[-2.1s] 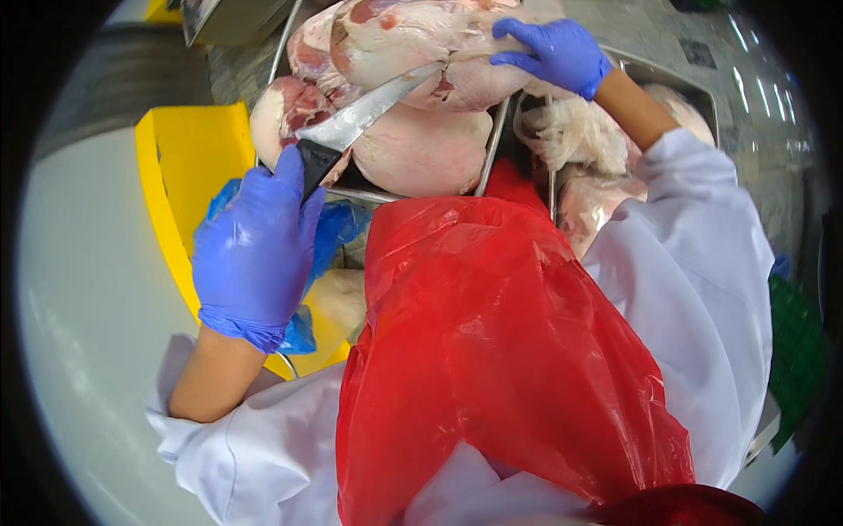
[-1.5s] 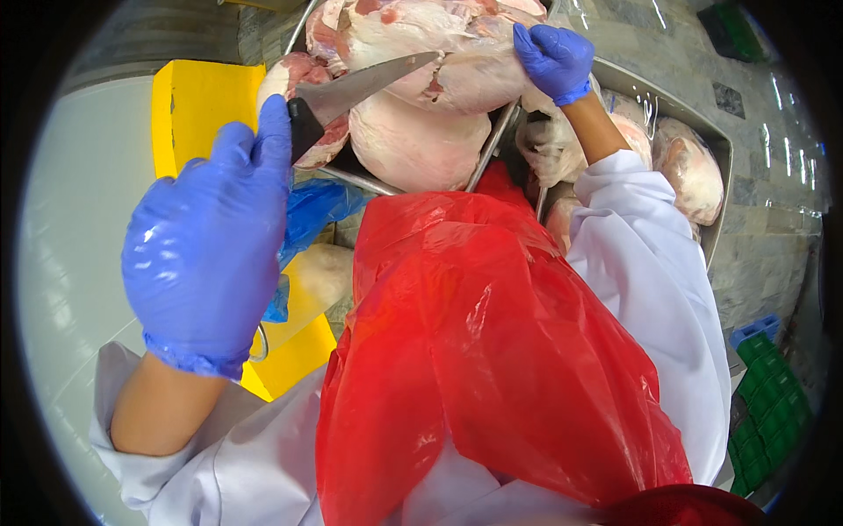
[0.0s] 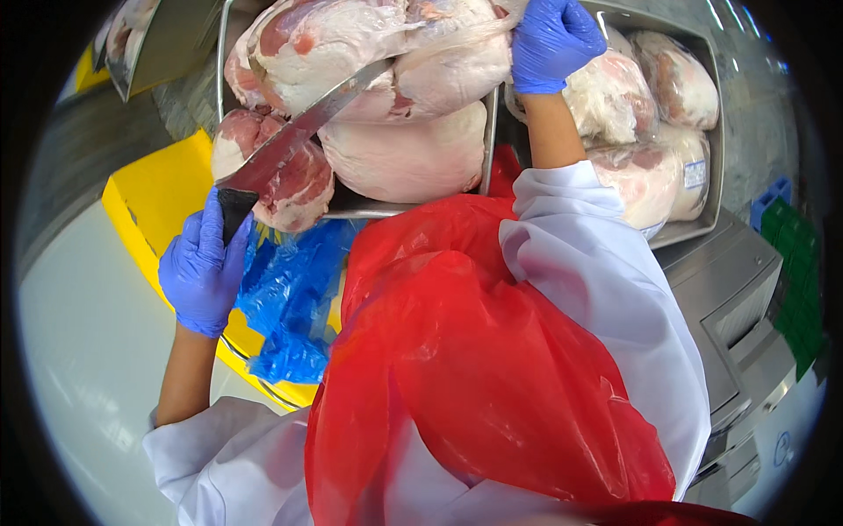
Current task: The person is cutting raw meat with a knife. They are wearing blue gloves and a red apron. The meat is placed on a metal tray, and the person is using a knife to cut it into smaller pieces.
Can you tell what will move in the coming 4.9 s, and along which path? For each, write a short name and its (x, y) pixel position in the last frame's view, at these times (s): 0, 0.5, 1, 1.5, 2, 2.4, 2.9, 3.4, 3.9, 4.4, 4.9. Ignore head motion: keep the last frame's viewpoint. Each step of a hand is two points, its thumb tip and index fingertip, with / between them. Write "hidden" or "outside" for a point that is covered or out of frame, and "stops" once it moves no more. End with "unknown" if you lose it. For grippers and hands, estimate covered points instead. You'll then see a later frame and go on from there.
black-handled knife: (292, 137) (295, 110) (260, 112) (268, 171) (352, 109) (275, 124) (312, 73) (225, 68) outside hidden hidden
clear plastic meat wrapping: (474, 39) (495, 44) (481, 49) (468, 39) (457, 24) (464, 24) (507, 55) (525, 125) (478, 156) (486, 146) (489, 136)
large raw pork leg: (369, 53) (369, 53) (369, 53) (369, 53) (369, 53) (369, 53) (369, 53) (369, 53) (431, 57) (411, 60) (395, 60)
left hand: (243, 226)/(218, 184) (237, 174)/(224, 137) (196, 195)/(184, 146) (196, 257)/(189, 166) (247, 229)/(239, 125) (233, 193)/(203, 190) (253, 105)/(227, 95) (216, 140)/(205, 137) (435, 45)/outside outside outside
right hand: outside/(541, 22) (595, 15)/(572, 38) (586, 2)/(565, 25) outside/(541, 8) outside outside (608, 9)/(585, 29) (437, 149)/(465, 189) (418, 180)/(432, 190) (442, 173)/(451, 182) (468, 155)/(476, 168)

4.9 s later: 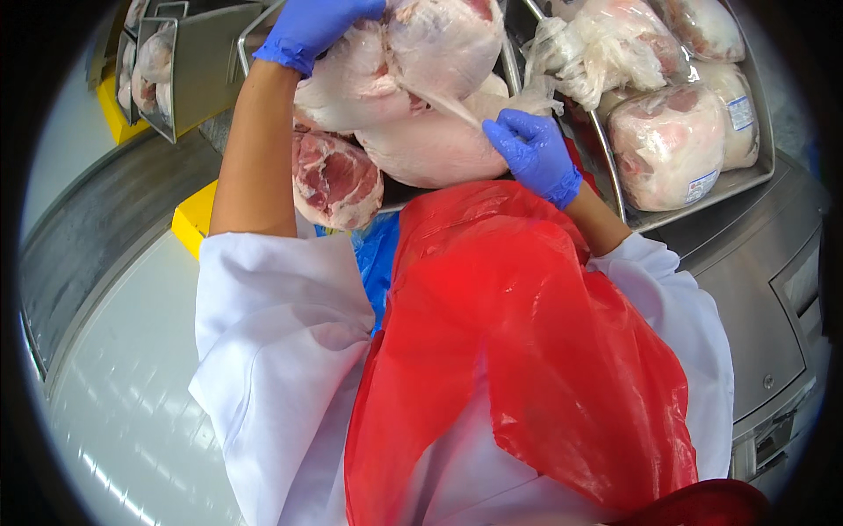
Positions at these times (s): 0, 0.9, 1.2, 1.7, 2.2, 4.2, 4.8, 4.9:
black-handled knife: hidden hidden hidden hidden outside (351, 289) (412, 246) (434, 227)
clear plastic meat wrapping: (501, 108) (452, 69) (446, 89) (456, 77) (479, 78) (447, 44) (465, 8) outside
large raw pork leg: (395, 59) (411, 54) (404, 60) (415, 55) (416, 46) (368, 66) stops
left hand: (383, 1)/outside outside outside outside (354, 2)/outside (375, 356)/(338, 322) (462, 330)/(418, 310) (472, 317)/(430, 293)
right hand: (483, 130)/(498, 141) (461, 36)/(462, 11) (413, 31)/(413, 20) (440, 22)/(444, 13) (494, 59)/(505, 28) (286, 20)/(308, 15) outside outside

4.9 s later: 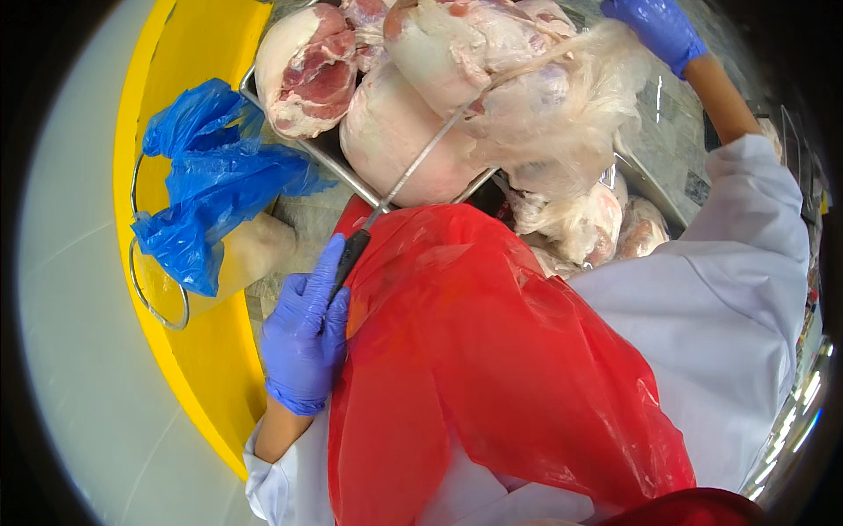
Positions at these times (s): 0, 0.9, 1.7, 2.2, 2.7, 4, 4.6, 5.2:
black-handled knife: (393, 195) (424, 156) (324, 128) (311, 93) (347, 107) (296, 123) (290, 98) (305, 80)
clear plastic meat wrapping: (573, 105) (551, 83) (469, 53) (504, 64) (528, 65) (381, 40) (338, 109) (470, 258)
large raw pork leg: (468, 55) (489, 74) (469, 24) (462, 15) (476, 28) (466, 34) stops
left hand: (342, 294)/(338, 241) (342, 257)/(373, 182) (310, 163)/(304, 141) (274, 134)/(276, 113) (325, 150)/(320, 131) (279, 178)/(273, 151) (252, 150)/(254, 119) (252, 139)/(256, 107)
right hand: (614, 14)/(617, 12) (585, 68)/(568, 55) (482, 32)/(481, 20) (518, 39)/outside (540, 31)/outside outside (337, 83)/(368, 118) (540, 340)/(546, 314)

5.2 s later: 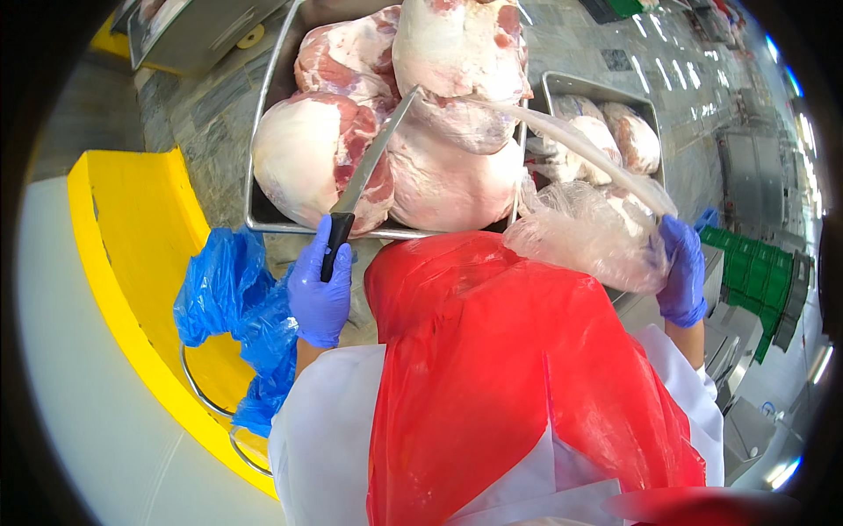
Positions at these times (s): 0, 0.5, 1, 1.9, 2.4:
black-handled knife: (365, 168) (386, 164) (407, 141) (365, 99) (437, 125)
clear plastic meat wrapping: (590, 224) (587, 223) (568, 224) (513, 189) (512, 195)
left hand: (346, 250)/(326, 220) (352, 232)/(340, 193) (380, 198)/(353, 166) (273, 128)/(318, 90) (355, 164)/(413, 123)
right hand: (664, 238)/(656, 222) (628, 217)/(615, 218) (586, 222)/(586, 237) (458, 138)/(450, 155) (432, 136)/(438, 130)

